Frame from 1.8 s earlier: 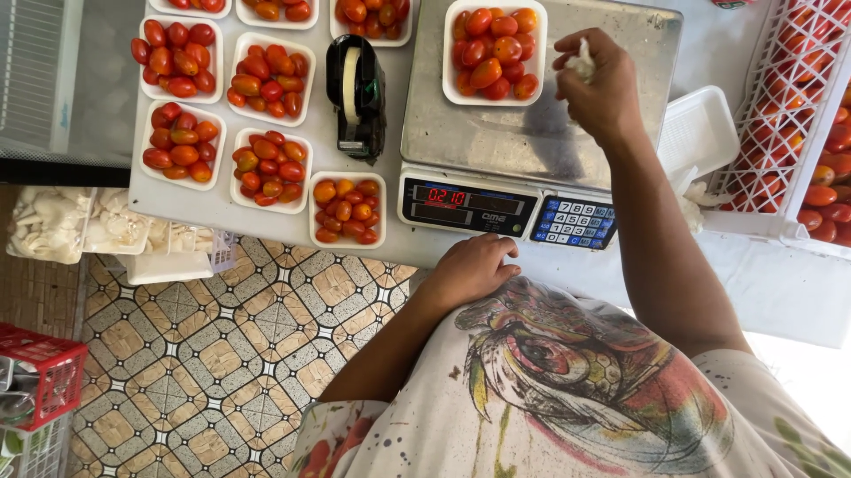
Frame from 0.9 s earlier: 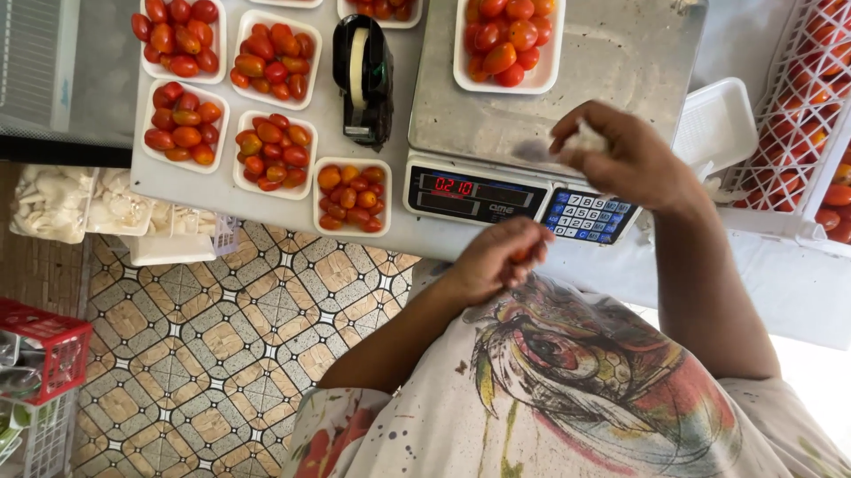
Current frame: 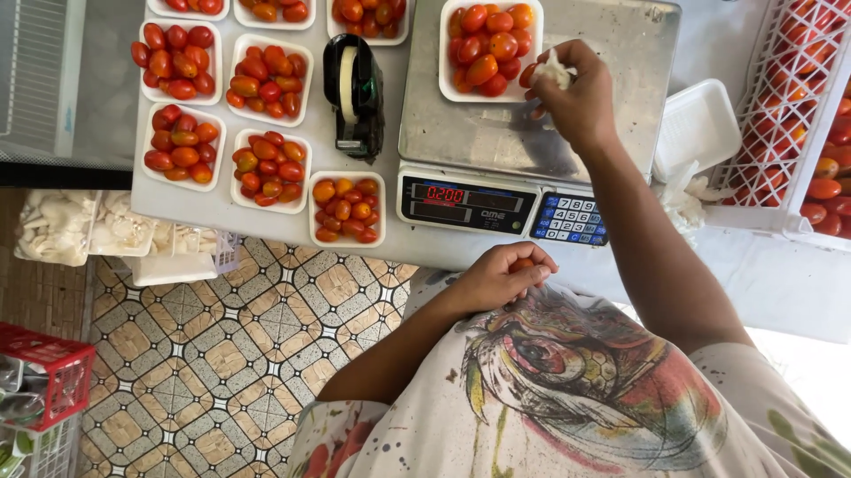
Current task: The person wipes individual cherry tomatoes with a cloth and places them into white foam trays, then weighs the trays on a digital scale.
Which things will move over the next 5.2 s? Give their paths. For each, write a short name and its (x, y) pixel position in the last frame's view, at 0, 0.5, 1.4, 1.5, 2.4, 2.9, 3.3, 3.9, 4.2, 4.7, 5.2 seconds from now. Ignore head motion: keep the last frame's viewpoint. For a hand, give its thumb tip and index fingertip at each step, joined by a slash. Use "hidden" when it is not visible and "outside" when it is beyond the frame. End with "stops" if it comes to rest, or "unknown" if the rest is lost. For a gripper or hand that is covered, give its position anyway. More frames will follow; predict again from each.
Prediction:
white foam tray filled with cherry tomatoes: (491, 49) (491, 49) (491, 49) (491, 49) (500, 50) outside outside outside outside outside outside
white foam tray, empty or nearly empty: (697, 127) (697, 127) (697, 127) (697, 127) (697, 127) (697, 127) (697, 127) (697, 127) (697, 127) (712, 119) (733, 94)
small crumpled tissue wad: (555, 72) (610, 44) (674, 218) (813, 179) (571, 75) outside outside outside outside outside outside
red cherry tomato: (523, 264) (525, 257) (654, 199) (792, 155) hidden hidden hidden hidden hidden hidden hidden
red cherry tomato: (529, 76) (525, 82) (525, 82) (525, 82) (532, 81) outside outside outside (659, 4) outside outside
left hand: (546, 271)/(553, 274) (536, 270)/(549, 258) (567, 258)/(569, 236) (564, 254)/(566, 235) (448, 57)/(449, 45) outside outside outside outside (700, 62)/(707, 69) (704, 61)/(701, 49)
right hand: (538, 78)/(543, 68) (585, 44)/(600, 50) (648, 212)/(651, 198) (784, 160)/(790, 153) (556, 77)/(548, 72) outside outside outside outside outside outside

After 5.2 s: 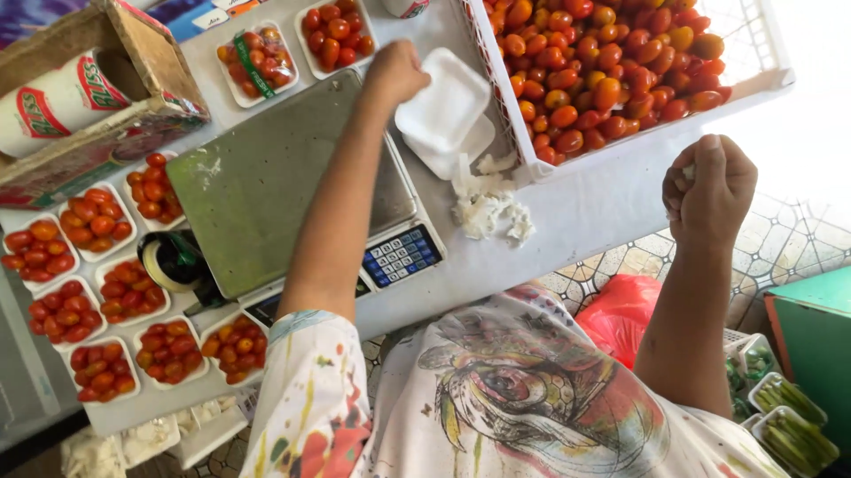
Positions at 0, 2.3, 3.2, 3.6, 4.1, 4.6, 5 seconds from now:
white foam tray, empty or nearly empty: (443, 100) (327, 194) stops
small crumpled tissue wad: (686, 175) hidden (548, 211) hidden hidden hidden hidden
large white tissue sheet: hidden hidden (475, 190) (605, 188) (826, 17) (837, 37) (850, 37)
left hand: (420, 81)/(411, 74) outside (465, 126)/(451, 112) (673, 127)/(682, 123) outside outside outside
right hand: (712, 134)/(683, 172) outside (538, 222)/(529, 220) (623, 207)/(611, 81) outside outside outside

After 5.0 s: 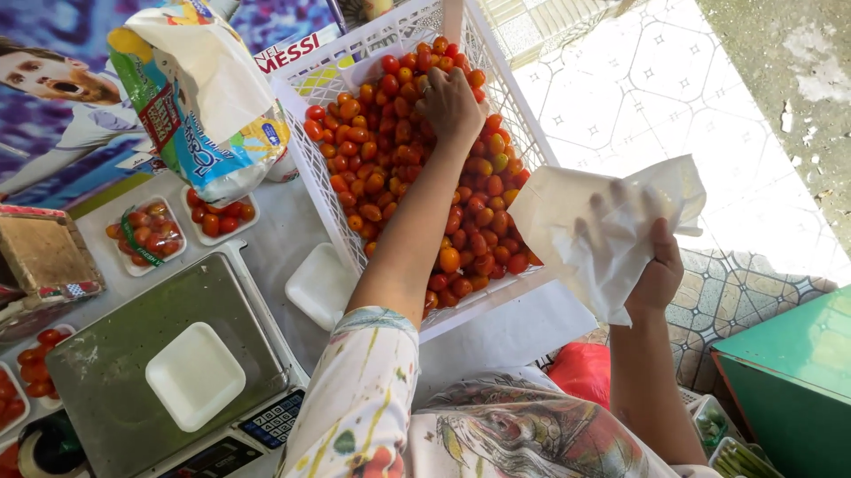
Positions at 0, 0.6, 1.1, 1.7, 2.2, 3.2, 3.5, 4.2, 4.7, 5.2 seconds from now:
large white tissue sheet: (606, 228) (485, 174) (483, 282) (480, 275) (469, 270) (689, 223) (517, 243) (487, 278) (460, 278) (456, 302)
small red cherry tomato: hidden hidden (455, 290) (470, 290) (462, 280) hidden hidden (424, 347) (419, 363) hidden
oval orange-red cherry tomato: hidden hidden hidden hidden hidden (548, 260) (492, 277) (465, 324) (429, 331) (423, 336)
left hand: (485, 102)/(461, 83) (483, 210)/(487, 195) (492, 271)/(485, 248) (481, 276)/(475, 251) (463, 275)/(462, 254) (531, 249)/(548, 235) (505, 269)/(516, 254) (473, 303)/(470, 275) (433, 303)/(438, 277) (424, 305)/(430, 282)
right hand: (658, 221)/(645, 194) (480, 212)/(467, 179) (491, 245)/(453, 247) (494, 242)/(477, 251) (487, 243)/(467, 257) (733, 232)/(751, 208) (519, 269)/(502, 242) (515, 274)/(496, 256) (465, 302)/(454, 287) (467, 315)/(444, 284)

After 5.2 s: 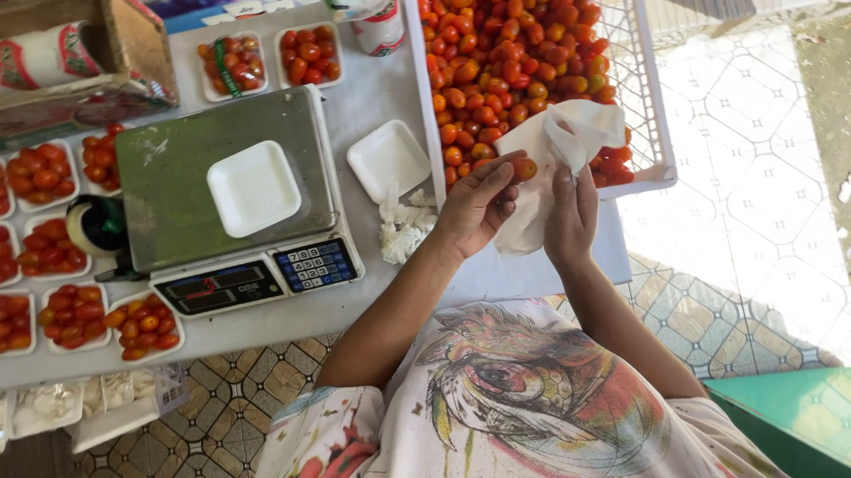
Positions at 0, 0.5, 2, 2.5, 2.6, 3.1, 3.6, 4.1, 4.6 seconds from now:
large white tissue sheet: (558, 153) (546, 168) (694, 183) (614, 150) (593, 159) (605, 174) (582, 210) (591, 185) (612, 173)
oval orange-red cherry tomato: (523, 169) (248, 182) (280, 159) stops
handful of cherry tomatoes: hidden hidden (533, 108) (579, 161) (566, 167) (566, 181) (577, 186) (526, 147) (486, 120)
left hand: (512, 167)/(520, 154) (273, 170)/(278, 163) (534, 119)/(546, 99) (585, 168)/(589, 144) (592, 169)/(597, 151) (594, 194)/(590, 165) (585, 198)/(582, 167) (541, 155)/(531, 144) (491, 127)/(490, 116)
right hand: (568, 164)/(551, 135) (569, 158)/(560, 138) (659, 193)/(694, 174) (624, 132)/(618, 121) (601, 137)/(584, 133) (649, 143)/(614, 155) (593, 152)/(570, 188) (603, 155)/(584, 181) (637, 150)/(604, 168)

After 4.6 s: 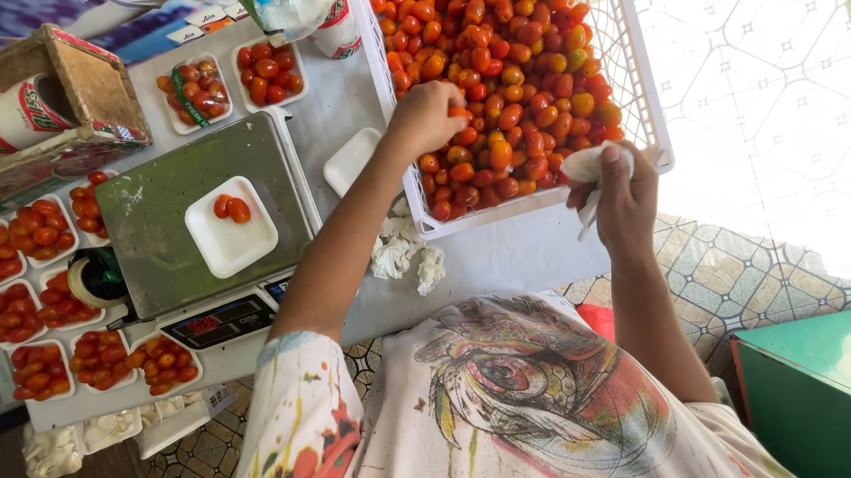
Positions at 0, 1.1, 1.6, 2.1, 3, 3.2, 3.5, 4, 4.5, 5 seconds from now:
large white tissue sheet: (592, 170) (523, 171) (573, 207) (592, 180) (556, 132) (558, 148) (567, 148) (508, 168) (552, 136) (544, 144)
handful of cherry tomatoes: (457, 116) (498, 162) (539, 179) (468, 132) (500, 145) (497, 143) (496, 138) (493, 165) (505, 138) (474, 126)
left hand: (464, 122)/(462, 110) (518, 166)/(519, 141) (562, 181)/(554, 135) (474, 142)/(467, 124) (493, 144)/(503, 112) (497, 142)/(510, 107) (490, 139)/(503, 100) (507, 165)/(513, 151) (501, 143)/(508, 119) (482, 135)/(476, 118)
right hand: (615, 145)/(583, 163) (536, 134)/(520, 108) (576, 144)/(555, 151) (607, 130)/(571, 130) (565, 109)/(556, 89) (571, 123)/(563, 99) (589, 128)/(580, 98) (514, 138)/(498, 119) (565, 112)/(554, 83) (571, 107)/(556, 93)

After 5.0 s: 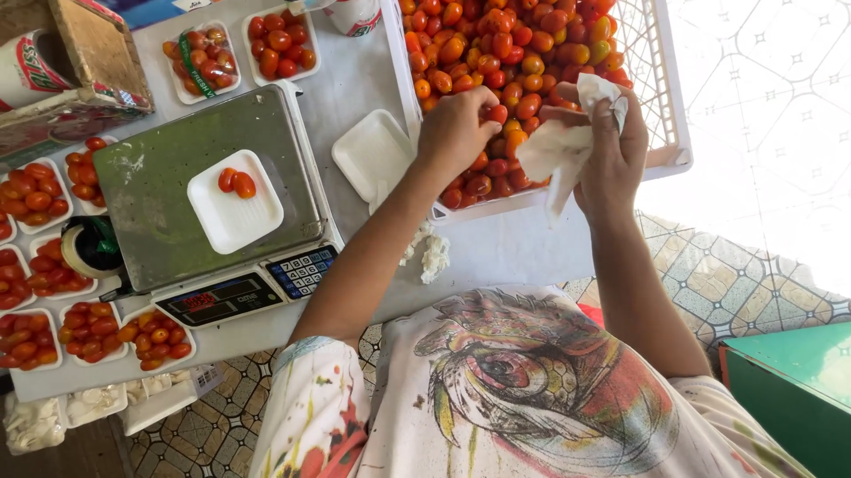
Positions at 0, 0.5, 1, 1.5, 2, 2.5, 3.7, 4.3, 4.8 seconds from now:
large white tissue sheet: (569, 137) (609, 127) (568, 118) (671, 120) (660, 124) (654, 125) (629, 136) (620, 132) (635, 132)
handful of cherry tomatoes: (493, 116) (484, 148) (504, 156) (481, 183) (476, 140) (464, 118) (497, 117) (469, 69) (498, 135)
left hand: (500, 126)/(496, 107) (490, 156)/(489, 139) (517, 165)/(513, 143) (476, 194)/(469, 178) (475, 148)/(467, 126) (451, 144)/(459, 150) (506, 104)/(522, 115) (465, 85)/(457, 94) (507, 153)/(513, 121)
right hand: (601, 100)/(586, 85) (604, 150)/(624, 80) (580, 130)/(574, 106) (672, 135)/(680, 111) (663, 139)/(668, 115) (659, 139)/(659, 118) (639, 146)/(635, 124) (633, 143)/(632, 123) (645, 144)/(646, 125)

